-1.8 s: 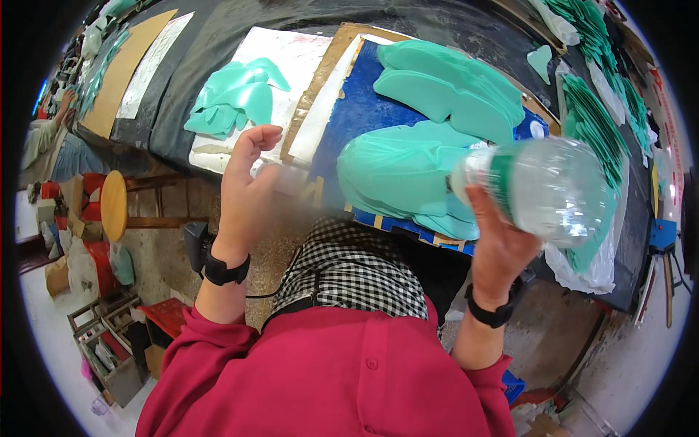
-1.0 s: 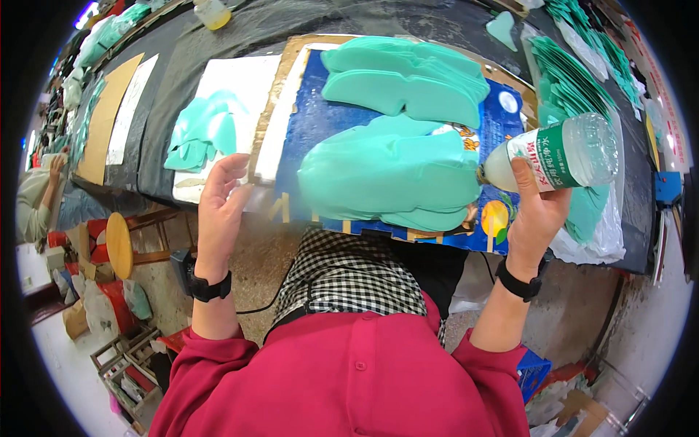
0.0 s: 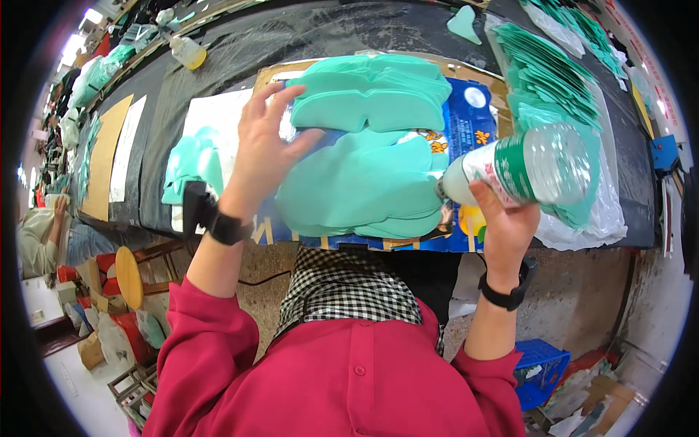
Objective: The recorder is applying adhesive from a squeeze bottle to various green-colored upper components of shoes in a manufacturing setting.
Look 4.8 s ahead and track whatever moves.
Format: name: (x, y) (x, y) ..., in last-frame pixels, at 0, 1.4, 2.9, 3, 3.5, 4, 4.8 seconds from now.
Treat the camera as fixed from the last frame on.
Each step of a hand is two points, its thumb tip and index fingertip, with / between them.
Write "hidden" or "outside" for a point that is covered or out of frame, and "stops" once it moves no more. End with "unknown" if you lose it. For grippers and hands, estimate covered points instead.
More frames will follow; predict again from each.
clear plastic glue bottle with green label: (516, 172) (447, 113) (373, 140) (428, 131) (448, 94) (293, 105) (482, 109)
green shoe upper piece: (369, 111) (351, 189) (310, 184) (330, 183) (326, 181) (281, 199) (352, 173)
left hand: (311, 131)/(297, 90) (337, 217)/(339, 198) (303, 218)/(316, 201) (309, 217)/(324, 198) (295, 213)/(310, 202) (242, 222)/(246, 209) (299, 195)/(301, 176)
right hand: (468, 189)/(491, 161) (405, 152)/(430, 119) (333, 205)/(342, 158) (381, 177)/(399, 137) (408, 125)/(433, 94) (279, 180)/(281, 131) (431, 140)/(456, 115)

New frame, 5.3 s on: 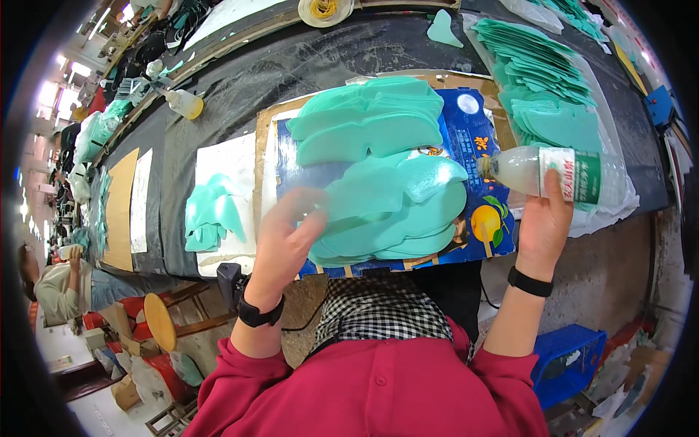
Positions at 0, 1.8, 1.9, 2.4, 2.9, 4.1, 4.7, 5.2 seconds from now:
clear plastic glue bottle with green label: (552, 175) (642, 169) (647, 177) (624, 172) (612, 196) (562, 204) (563, 209) (535, 188)
green shoe upper piece: (384, 186) (375, 193) (375, 193) (375, 193) (375, 193) (375, 193) (390, 181) (381, 203)
right hand: (547, 170)/(559, 151) (645, 181)/(642, 123) (647, 190)/(645, 131) (624, 184)/(625, 133) (604, 210)/(615, 156) (555, 225)/(564, 166) (570, 224)/(560, 172) (468, 209)/(501, 144)

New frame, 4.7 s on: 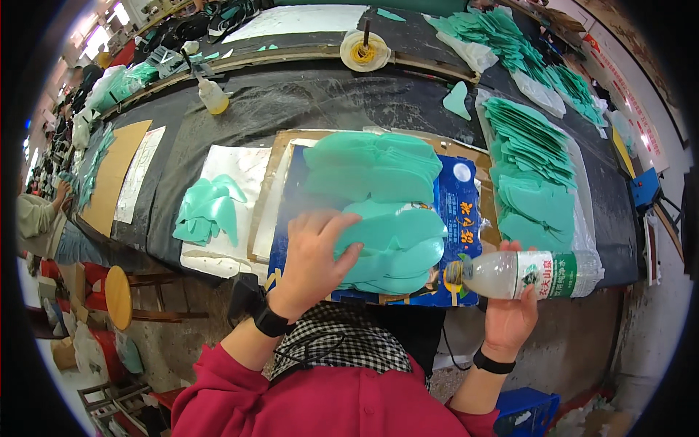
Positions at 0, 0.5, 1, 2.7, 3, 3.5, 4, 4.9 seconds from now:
clear plastic glue bottle with green label: (526, 275) (504, 254) (408, 181) (370, 316) (408, 204) (358, 242) (539, 255) (492, 275)
green shoe upper piece: (382, 229) (368, 246) (353, 246) stops
green shoe upper piece: (369, 182) (369, 182) (369, 182) (369, 182) (369, 182) (369, 182) (381, 181) (305, 166)
left hand: (356, 247)/(349, 221) (331, 287)/(354, 277) (323, 290)/(349, 277) (249, 255)/(251, 238) (207, 257)/(202, 239) (277, 194)/(277, 173) (355, 175)/(370, 129) (253, 192)/(236, 143)
right hand: (531, 288)/(530, 245) (448, 262)/(484, 217) (379, 221)/(395, 191) (336, 303)/(344, 261) (365, 239)/(379, 214) (352, 267)/(360, 224) (529, 251)/(540, 236) (469, 279)/(489, 245)

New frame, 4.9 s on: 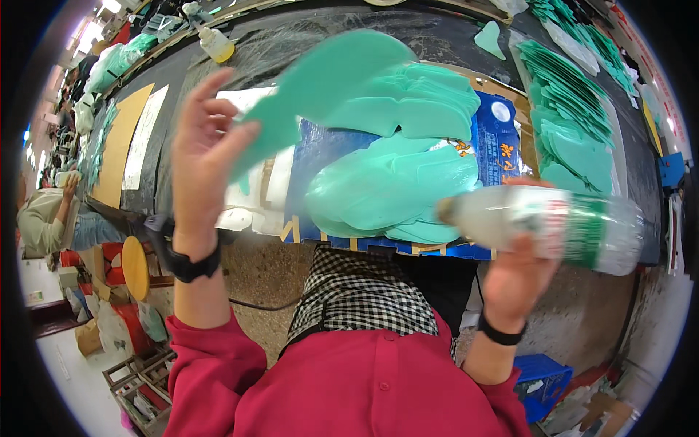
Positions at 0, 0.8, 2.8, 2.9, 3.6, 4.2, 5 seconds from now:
clear plastic glue bottle with green label: (544, 225) (537, 175) (545, 178) (524, 199) (556, 196) (573, 234) (458, 170)
green shoe upper piece: (317, 87) (393, 196) (389, 202) (382, 200) (406, 209) (409, 188) (368, 190)
left hand: (255, 127)/(232, 74) (332, 224)/(332, 204) (323, 223)/(330, 205) (314, 216)/(330, 204) (354, 236)/(356, 211) (338, 236)/(362, 224) (341, 244)/(365, 230)
right hand: (519, 228)/(538, 189) (485, 185)/(505, 163) (505, 181)/(528, 166) (467, 207)/(502, 179) (523, 190)/(544, 173) (521, 208)/(572, 176) (411, 201)/(427, 160)

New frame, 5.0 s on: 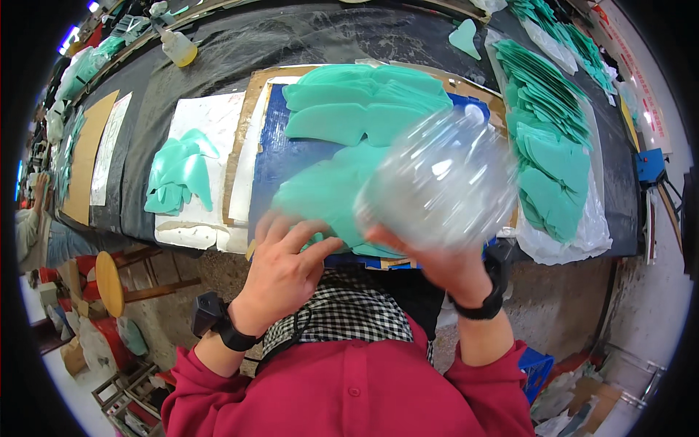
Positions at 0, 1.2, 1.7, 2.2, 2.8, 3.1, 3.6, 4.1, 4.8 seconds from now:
clear plastic glue bottle with green label: (435, 186) (477, 123) (390, 225) (406, 255) (551, 229) (573, 239) (488, 117) (481, 127) (488, 104)
green shoe upper piece: (339, 202) (320, 195) (320, 195) (320, 195) (320, 195) (320, 195) hidden hidden hidden
green shoe upper piece: (358, 123) (358, 123) (358, 123) (358, 123) (377, 111) (400, 112) (357, 195) (359, 193) (365, 191)
left hand: (312, 259)/(335, 244) (222, 207)/(218, 176) (273, 138)/(277, 114) (327, 129)/(325, 77) (326, 112)/(351, 53) (353, 164)/(338, 103) (319, 242)/(321, 225) (337, 242)/(340, 213) (338, 242)/(343, 213)
right hand: (384, 219)/(402, 175) (429, 148)/(450, 119) (320, 264)/(333, 209) (364, 267)/(373, 206) (546, 228)/(552, 205) (589, 264)/(587, 220) (431, 158)/(459, 122) (431, 163)/(452, 133) (442, 137)/(457, 109)

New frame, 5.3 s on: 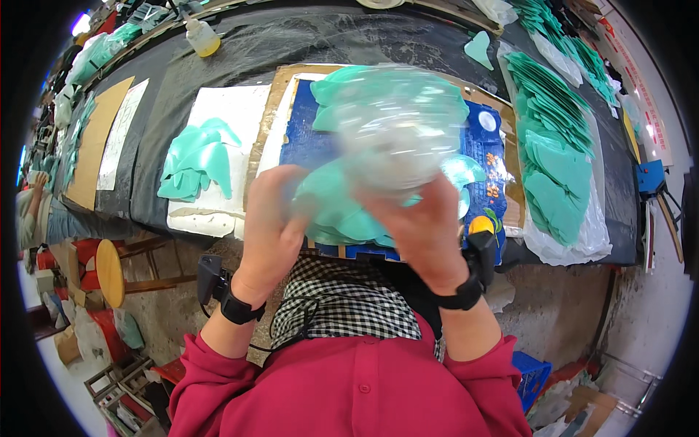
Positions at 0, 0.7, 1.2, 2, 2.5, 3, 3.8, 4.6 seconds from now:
clear plastic glue bottle with green label: (395, 137) (532, 132) (559, 203) (432, 181) (450, 126) (475, 182) (453, 170) (554, 195)
green shoe upper piece: (339, 191) (398, 175) (399, 176) (342, 189) (356, 196) (362, 198) (363, 193) (363, 193)
left hand: (307, 200)/(300, 173) (367, 198)/(356, 167) (383, 183)/(380, 165) (360, 268)/(371, 236) (354, 259)/(361, 234) (319, 234)/(319, 210) (250, 184)/(241, 158) (365, 131)/(380, 78)
right hand: (354, 197)/(380, 147) (496, 149)/(518, 130) (545, 203)/(556, 186) (397, 211)/(424, 172) (407, 176)/(429, 135) (414, 211)/(440, 178) (406, 212)/(414, 171) (538, 194)/(552, 178)

